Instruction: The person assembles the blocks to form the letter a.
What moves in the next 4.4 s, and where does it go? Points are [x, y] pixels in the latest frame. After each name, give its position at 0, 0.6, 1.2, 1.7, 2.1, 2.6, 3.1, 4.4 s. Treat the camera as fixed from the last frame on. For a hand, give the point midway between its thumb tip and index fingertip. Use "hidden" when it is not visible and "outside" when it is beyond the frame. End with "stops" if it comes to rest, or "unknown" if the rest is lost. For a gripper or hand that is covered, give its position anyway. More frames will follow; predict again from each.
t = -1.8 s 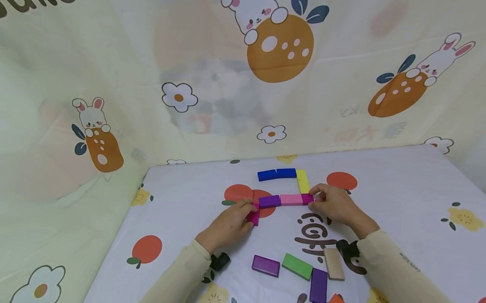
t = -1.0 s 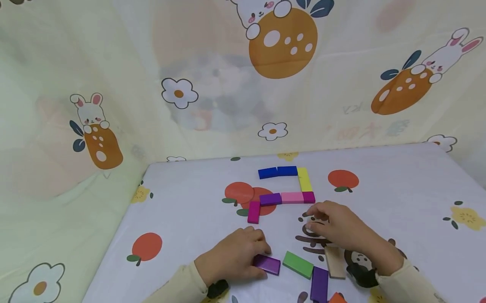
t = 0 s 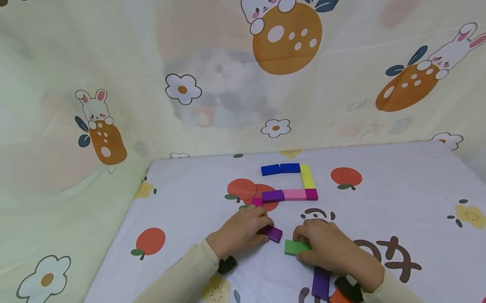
green rectangular block: [298, 248] [295, 241] [294, 240] [294, 238] [294, 237] [294, 237] [294, 236] [294, 232]
dark violet rectangular block: [321, 283] [321, 283] [321, 283] [321, 283] [321, 283] [321, 283] [321, 280] [318, 241]
left hand: [278, 230] [278, 230] [277, 229] [276, 228] [275, 227] [281, 230] [291, 235] [292, 233]
right hand: [301, 249] [298, 241] [302, 239] [303, 237] [303, 237] [308, 240] [318, 271] [314, 239]

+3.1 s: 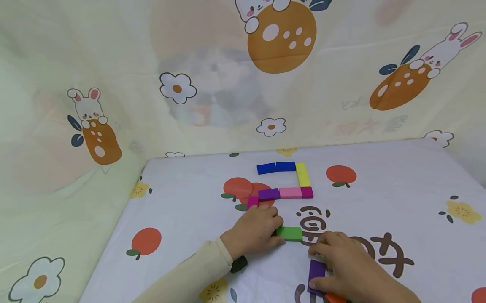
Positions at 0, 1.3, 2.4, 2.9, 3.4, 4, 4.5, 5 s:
dark violet rectangular block: [317, 277] [313, 239] [312, 212] stops
small orange square block: [334, 298] [334, 298] [334, 298] [334, 298] [334, 298] [334, 298] [334, 298] [341, 290]
right hand: [313, 268] [310, 237] [317, 213] [317, 211] [317, 212] [323, 223] [331, 268] [343, 291]

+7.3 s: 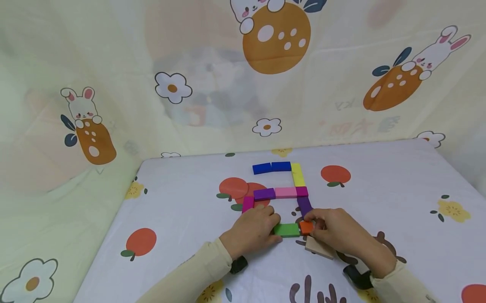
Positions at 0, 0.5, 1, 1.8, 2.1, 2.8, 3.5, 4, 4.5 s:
natural wood rectangular block: [320, 247] [320, 247] [317, 244] [336, 230] [334, 225] [333, 222] stops
right hand: [313, 225] [313, 226] [320, 244] [342, 230] [339, 223] [336, 219] stops

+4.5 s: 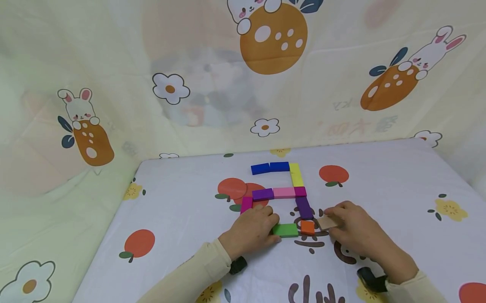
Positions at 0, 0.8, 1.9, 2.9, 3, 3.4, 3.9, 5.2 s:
right hand: [332, 221] [317, 228] [318, 227] [313, 221] [314, 221] [315, 221] [315, 221] [330, 223]

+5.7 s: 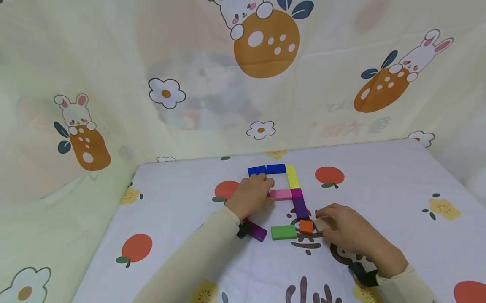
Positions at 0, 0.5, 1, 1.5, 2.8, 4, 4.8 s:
left hand: [281, 194] [279, 196] [279, 196] [279, 195] [258, 202] [261, 202] [264, 228]
right hand: [323, 221] [310, 211] [308, 207] [307, 207] [268, 234] [287, 232] [290, 228]

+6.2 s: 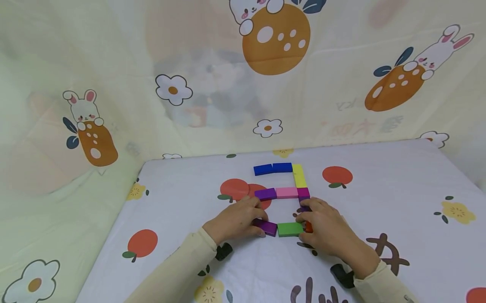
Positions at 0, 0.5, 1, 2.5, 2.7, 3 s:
left hand: [273, 227] [274, 227] [274, 226] [269, 196] stops
right hand: [302, 228] [303, 227] [303, 227] [311, 204] stops

